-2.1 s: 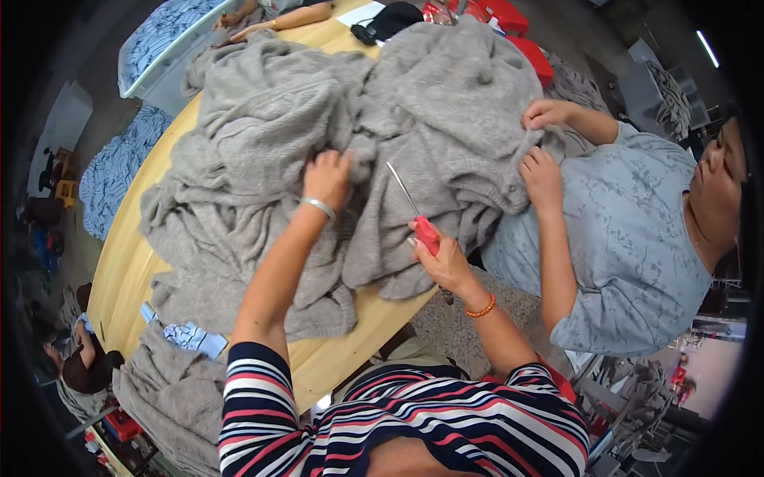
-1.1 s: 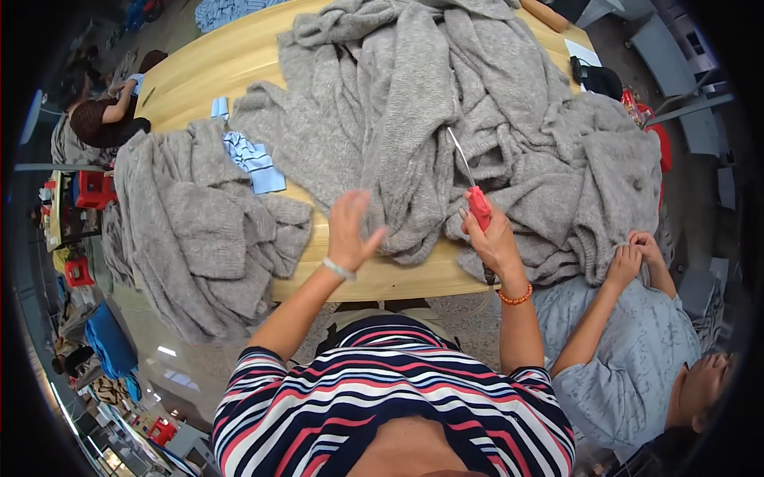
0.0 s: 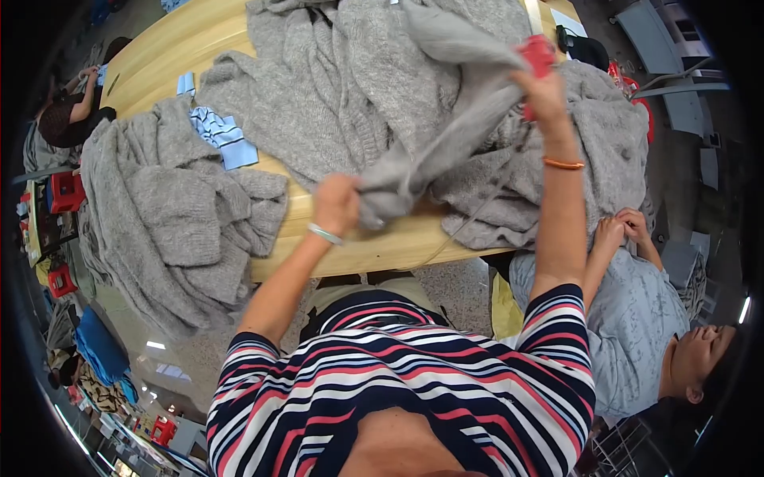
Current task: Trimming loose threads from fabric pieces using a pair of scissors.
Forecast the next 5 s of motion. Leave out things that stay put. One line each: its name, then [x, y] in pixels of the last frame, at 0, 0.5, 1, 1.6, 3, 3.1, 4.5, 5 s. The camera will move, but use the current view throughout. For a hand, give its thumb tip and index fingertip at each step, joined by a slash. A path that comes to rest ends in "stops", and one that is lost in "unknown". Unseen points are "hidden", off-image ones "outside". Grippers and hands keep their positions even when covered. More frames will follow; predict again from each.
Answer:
red-handled air blow gun: [536, 56] [544, 124] [454, 221] [463, 229] [485, 260] [484, 260] [454, 206] [440, 194]
grey knit cardigan: [412, 113] [397, 116] [407, 112] [399, 126] [408, 145] [407, 145] [396, 157] [402, 156]
left hand: [350, 190]/[356, 181] [380, 184]/[386, 164] [405, 152]/[403, 143] [389, 213]/[393, 203] [412, 201]/[402, 195] [414, 201]/[404, 195] [405, 224]/[417, 221] [412, 228]/[422, 230]
right hand: [511, 72]/[513, 63] [519, 126]/[528, 128] [453, 233]/[458, 222] [458, 239]/[465, 223] [481, 272]/[484, 252] [482, 273]/[484, 253] [440, 224]/[444, 211] [436, 213]/[437, 197]

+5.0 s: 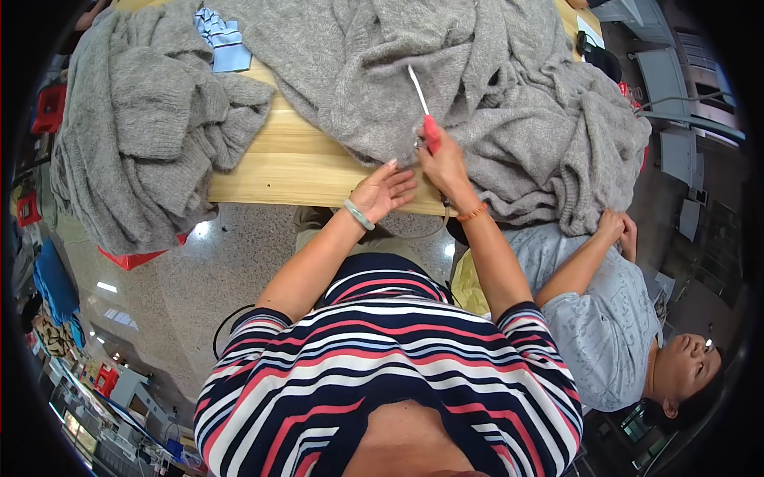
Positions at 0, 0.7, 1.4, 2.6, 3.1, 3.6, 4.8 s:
red-handled air blow gun: [430, 130] [449, 149] [447, 171] outside outside [512, 67] [507, 86]
grey knit cardigan: [400, 78] [397, 54] [402, 43] [407, 50] [392, 14] [385, 34] [404, 58]
left hand: [391, 160]/[401, 167] [356, 117]/[358, 103] [378, 138]/[373, 134] [401, 83]/[387, 75] [266, 36]/[260, 29] [317, 196]/[326, 197] [386, 133]/[389, 107]
right hand: [422, 149]/[426, 132] [434, 166]/[434, 145] [442, 188]/[445, 169] outside outside [482, 79]/[512, 58] [498, 100]/[509, 86]

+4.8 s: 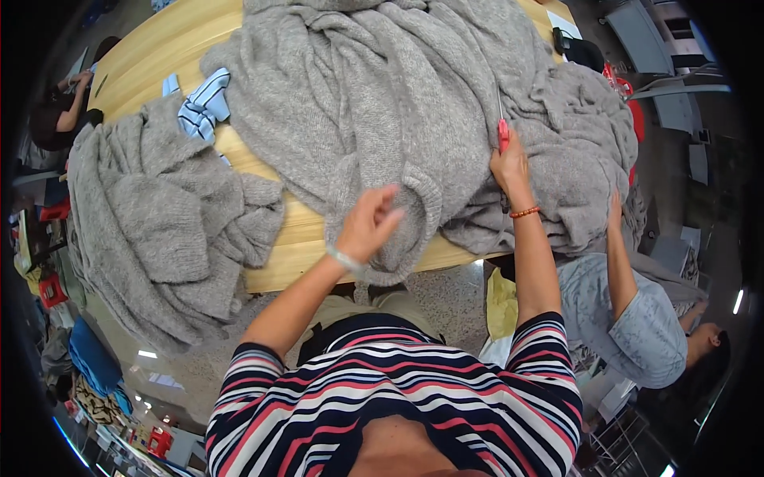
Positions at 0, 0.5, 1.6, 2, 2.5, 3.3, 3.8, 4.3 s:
red-handled air blow gun: [503, 131] [469, 221] [433, 209] [427, 185] [427, 172] [418, 173] [446, 262] [460, 260]
grey knit cardigan: [400, 137] [404, 143] [392, 129] [388, 126] [395, 113] [393, 126] [396, 139] [393, 136]
left hand: [399, 219]/[397, 191] [400, 166]/[396, 166] [370, 137]/[371, 135] [369, 120]/[366, 120] [362, 85]/[364, 85] [358, 101]/[360, 99] [377, 179]/[381, 175] [401, 245]/[395, 228]
right hand: [497, 148]/[505, 130] [464, 231]/[469, 210] [427, 223]/[430, 200] [420, 198]/[427, 176] [419, 185]/[425, 163] [412, 186]/[420, 167] [447, 273]/[449, 250] [458, 273]/[459, 250]

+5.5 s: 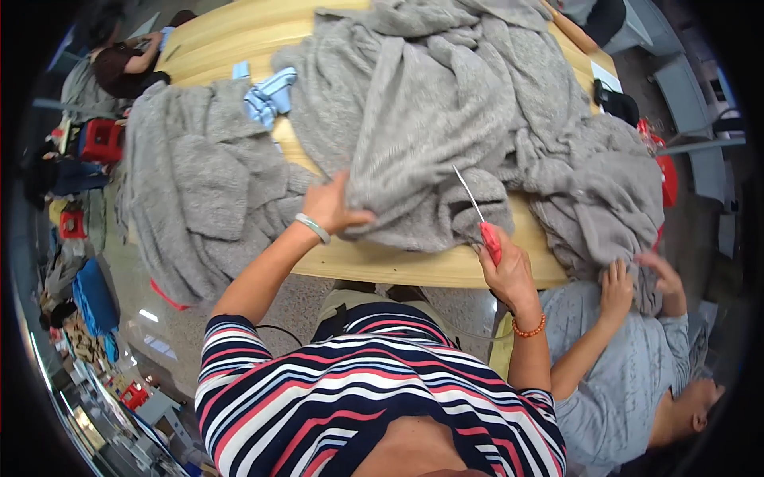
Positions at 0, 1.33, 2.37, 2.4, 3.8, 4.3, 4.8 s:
red-handled air blow gun: [489, 238] [244, 168] [475, 195] [479, 196] [428, 188] [473, 164] [469, 258]
grey knit cardigan: [418, 149] [213, 163] [204, 197] stops
grey knit cardigan: [325, 107] [325, 107] [325, 107] [325, 107] [349, 145] [341, 160] [354, 158]
left hand: [360, 215]/[340, 185] [172, 71]/[168, 64] [213, 97]/[180, 99] [212, 95]/[178, 97] [418, 227]/[428, 217] [357, 243]/[361, 214] [409, 239]/[422, 222]
right hand: [481, 245]/[484, 223] [243, 188]/[241, 167] [456, 208]/[460, 188] [461, 205]/[465, 186] [426, 198]/[423, 174] [463, 175]/[472, 158] [460, 268]/[471, 250]

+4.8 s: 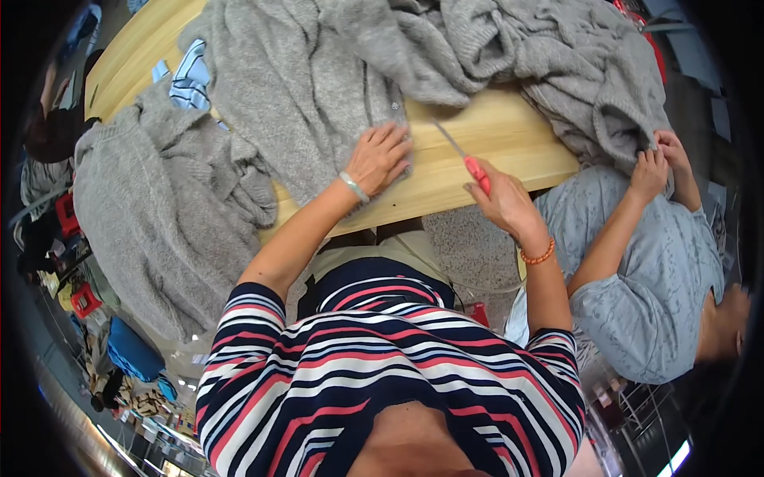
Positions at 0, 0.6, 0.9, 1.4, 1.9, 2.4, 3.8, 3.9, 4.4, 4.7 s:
red-handled air blow gun: [475, 171] [424, 145] [438, 159] [448, 178] [458, 172] [458, 180] hidden hidden [400, 176] [366, 189]
grey knit cardigan: [304, 101] [306, 113] [298, 106] [287, 99] [298, 105] [305, 80] [459, 265] [361, 98] [353, 117] [357, 106]
left hand: [399, 166]/[407, 143] [400, 193]/[409, 163] [397, 187]/[403, 156] [370, 133]/[359, 110] [393, 138]/[393, 118] [408, 102]/[414, 77] unknown
right hand: [469, 186]/[474, 160] [427, 158]/[430, 138] [437, 172]/[440, 150] [447, 192]/[450, 165] [455, 184]/[460, 159] [461, 194]/[461, 173] [436, 140]/[438, 94] [468, 119]/[467, 79] [386, 195]/[390, 151] [365, 213]/[365, 168]

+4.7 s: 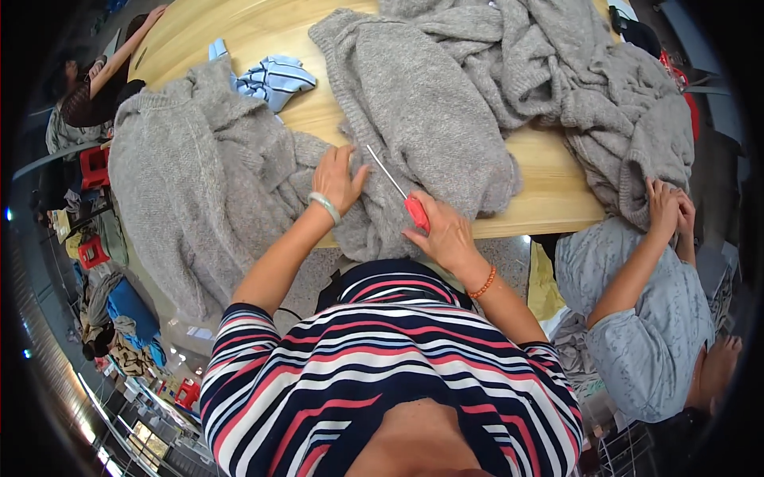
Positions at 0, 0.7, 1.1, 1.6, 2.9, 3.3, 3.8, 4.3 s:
red-handled air blow gun: [414, 210] [451, 195] [509, 144] [500, 179] [511, 192] [503, 233] [512, 217] [518, 193]
grey knit cardigan: [418, 131] [414, 126] [422, 123] [417, 121] [419, 131] [416, 127] [420, 131] [411, 107]
left hand: [367, 166]/[351, 152] [334, 74]/[329, 51] [442, 94]/[442, 70] [447, 123]/[447, 103] [467, 160]/[476, 142] [464, 159]/[474, 140] [464, 172]/[471, 153] [466, 155]/[473, 128]
right hand: [409, 231]/[417, 190] [442, 205]/[445, 171] [498, 152]/[504, 134] [495, 190]/[499, 172] [508, 208]/[515, 194] [501, 246]/[508, 230] [508, 230]/[516, 213] [515, 207]/[518, 190]

